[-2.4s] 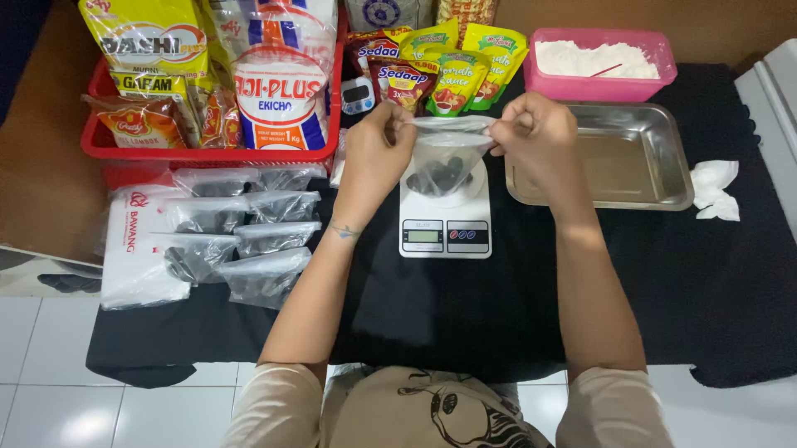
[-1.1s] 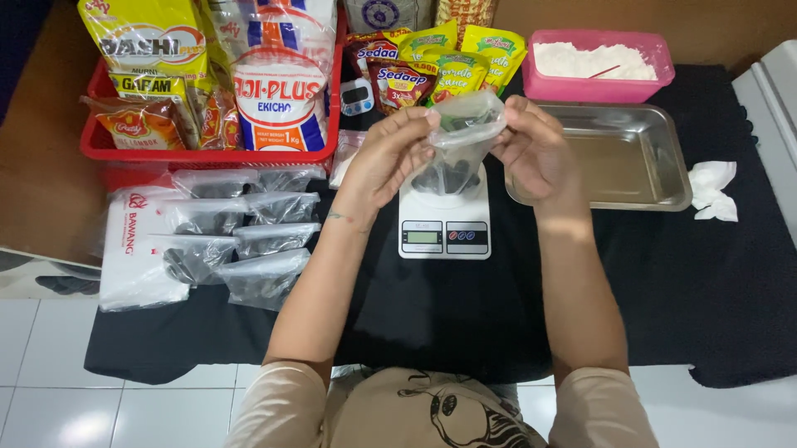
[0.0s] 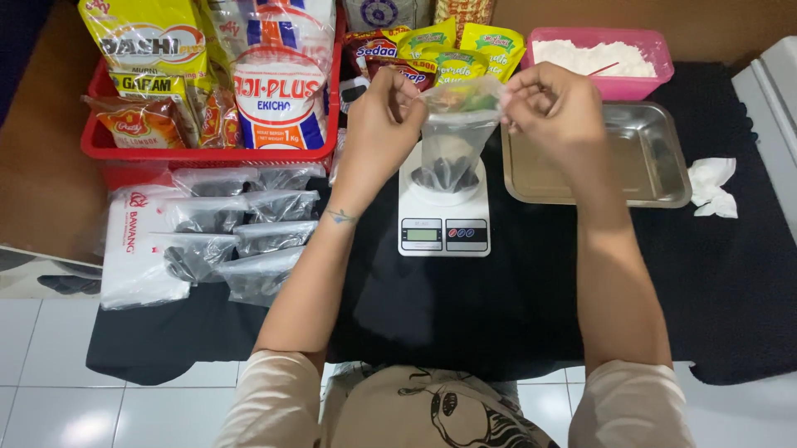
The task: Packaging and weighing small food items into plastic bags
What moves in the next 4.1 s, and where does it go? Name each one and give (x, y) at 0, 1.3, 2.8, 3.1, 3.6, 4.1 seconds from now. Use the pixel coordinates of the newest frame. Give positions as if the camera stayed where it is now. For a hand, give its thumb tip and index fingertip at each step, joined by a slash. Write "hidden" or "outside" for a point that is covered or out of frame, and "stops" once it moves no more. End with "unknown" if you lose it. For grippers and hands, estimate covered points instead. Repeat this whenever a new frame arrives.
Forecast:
clear plastic bag of dark pieces: (453, 143) (459, 145) (463, 122) (460, 125) stops
left hand: (414, 103)/(415, 101) (417, 100)/(437, 105) (421, 56)/(427, 60) (423, 76)/(420, 65) (427, 73)/(445, 43) (434, 68)/(436, 46)
right hand: (506, 99)/(504, 96) (512, 101)/(507, 106) (523, 43)/(526, 44) (520, 61)/(521, 57) (544, 53)/(531, 26) (520, 71)/(528, 38)

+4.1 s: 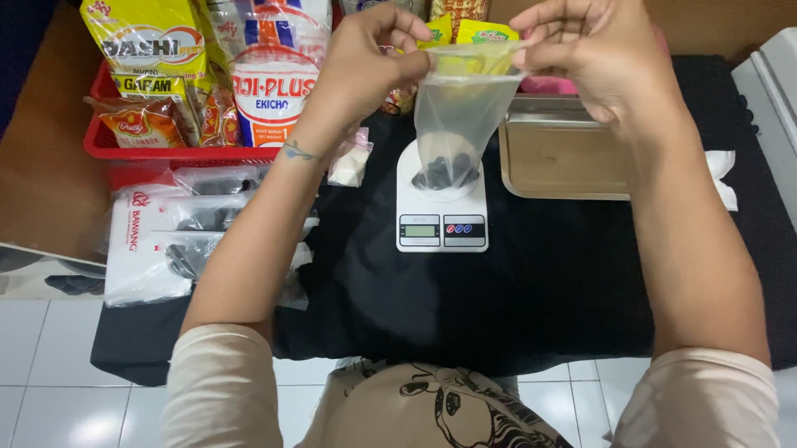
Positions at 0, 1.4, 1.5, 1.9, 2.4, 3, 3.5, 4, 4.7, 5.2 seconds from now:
clear plastic bag of dark pieces: (457, 122) (452, 103) (452, 96) (452, 107) (452, 104) (448, 108) (449, 104) (443, 139) (438, 155) (445, 115)
left hand: (427, 62)/(428, 40) (412, 14)/(405, 30) (399, 15)/(392, 29) (426, 34)/(417, 40) (439, 123)/(403, 23) (449, 176)/(445, 146) (454, 175)/(442, 156) (426, 136)/(423, 146) (406, 106)/(410, 118) (409, 70)/(412, 73)
right hand: (512, 63)/(520, 30) (534, 22)/(515, 24) (545, 19)/(532, 39) (503, 46)/(513, 45) (524, 26)/(516, 29) (509, 54)/(511, 19) (442, 180)/(443, 142) (456, 136)/(466, 128) (470, 142)/(465, 122) (487, 99)/(483, 90)

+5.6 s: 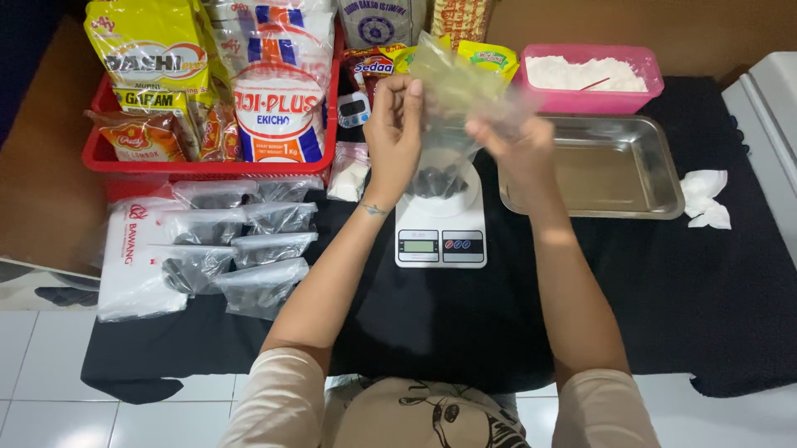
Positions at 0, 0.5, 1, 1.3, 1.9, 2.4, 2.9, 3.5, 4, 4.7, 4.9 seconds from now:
clear plastic bag of dark pieces: (453, 124) (451, 122) (454, 120) (451, 123) (447, 121) (452, 119) (455, 116) (448, 141) (450, 143) (444, 146) (447, 138)
left hand: (416, 89)/(420, 90) (405, 83)/(439, 72) (404, 78)/(426, 58) (409, 82)/(416, 55) (405, 124)/(409, 131) (411, 130)/(414, 131) (412, 119)/(411, 124) (416, 119)/(418, 130) (423, 149)/(423, 120) (420, 121)/(415, 117) (418, 112)/(414, 110)
right hand: (470, 125)/(475, 110) (525, 55)/(519, 67) (457, 188)/(449, 179) (477, 163)/(470, 157) (488, 122)/(481, 124) (498, 119)/(485, 122) (502, 110)/(511, 98) (499, 115)/(487, 121) (484, 139)/(491, 115) (487, 120)/(497, 116) (494, 107)/(498, 116)

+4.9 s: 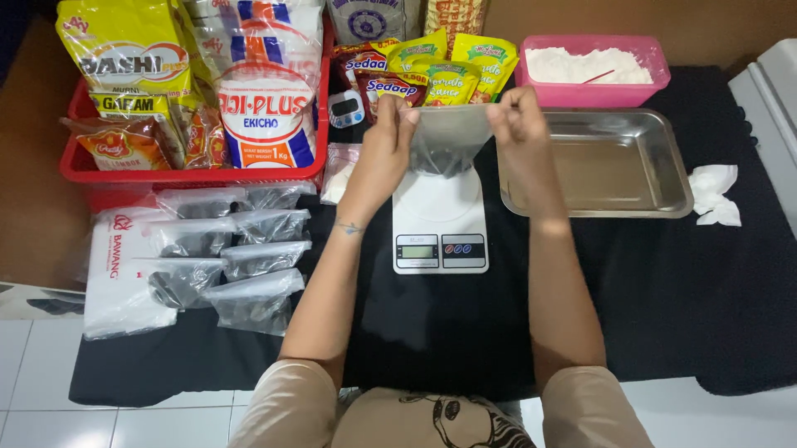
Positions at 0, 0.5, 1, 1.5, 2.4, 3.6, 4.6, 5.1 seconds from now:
clear plastic bag of dark pieces: (446, 139) (448, 151) (446, 154) (446, 153) (445, 161) (445, 155) (442, 165) (441, 154)
left hand: (414, 113)/(410, 111) (421, 130)/(413, 132) (436, 137)/(439, 150) (439, 140)/(437, 149) (404, 127)/(413, 130) (424, 146)/(424, 129) (414, 138)/(419, 127) (403, 128)/(399, 109)
right hand: (495, 106)/(499, 115) (483, 125)/(477, 134) (469, 138)/(462, 138) (463, 137)/(455, 137) (502, 132)/(491, 132) (478, 115)/(483, 114) (476, 134)/(479, 126) (495, 122)/(500, 113)

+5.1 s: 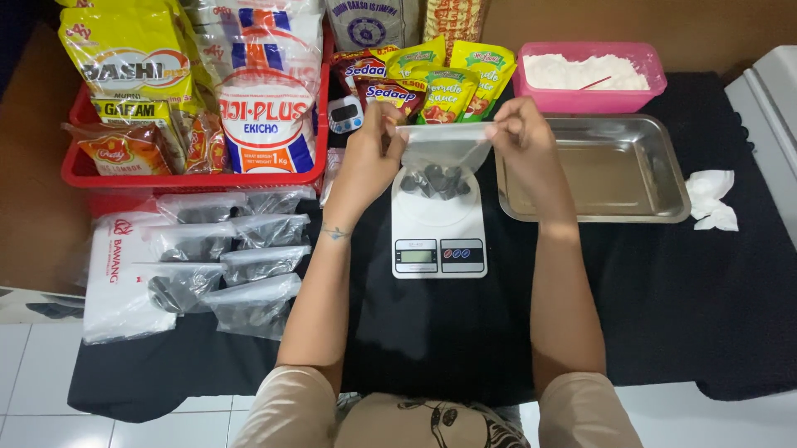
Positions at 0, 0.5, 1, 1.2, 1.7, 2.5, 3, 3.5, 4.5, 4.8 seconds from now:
left hand: (402, 134)/(398, 115) (407, 151)/(412, 129) (407, 143)/(413, 136) (407, 139)/(411, 135) (400, 139)/(404, 136) (404, 147)/(409, 144) (397, 142)/(408, 142) (403, 153)/(410, 146) (405, 144)/(399, 156) (424, 137)/(418, 151)
right hand: (493, 128)/(498, 119) (470, 152)/(470, 129) (471, 150)/(469, 134) (475, 142)/(474, 134) (480, 133)/(470, 130) (469, 143)/(465, 138) (475, 137)/(465, 134) (463, 151)/(460, 143) (466, 148)/(465, 150) (489, 135)/(487, 138)

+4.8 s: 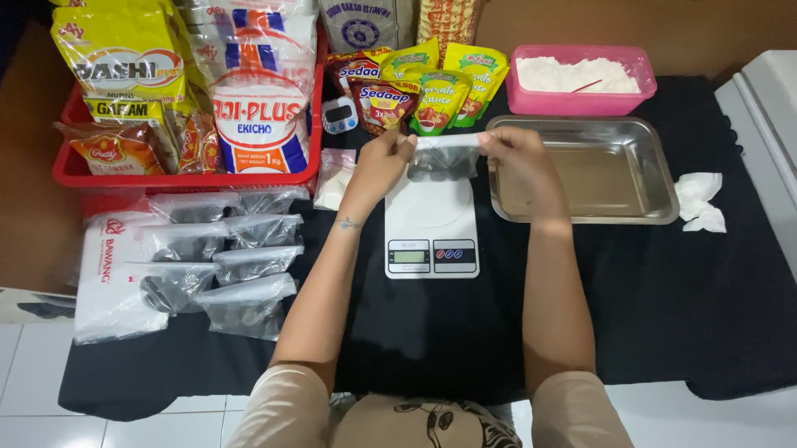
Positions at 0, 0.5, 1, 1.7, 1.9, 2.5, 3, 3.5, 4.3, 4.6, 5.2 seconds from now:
clear plastic bag of dark pieces: (443, 157) (500, 135) (530, 132) (524, 136) (523, 135) (527, 136) stops
left hand: (417, 138)/(411, 152) (470, 112)/(464, 120) (510, 106)/(504, 121) (500, 113)/(487, 128) (499, 111)/(486, 127) (500, 110)/(484, 131) (477, 105)/(450, 141) (226, 143)/(235, 185) (184, 303)/(166, 291) (203, 312)/(186, 294) (220, 315)/(206, 285)
right hand: (481, 137)/(479, 140) (541, 110)/(540, 123) (567, 106)/(564, 118) (559, 120)/(555, 129) (555, 114)/(551, 130) (564, 110)/(558, 129) (623, 118)/(605, 127) (591, 134)/(569, 142) (309, 261)/(309, 245) (283, 293)/(285, 271) (280, 301)/(267, 286)

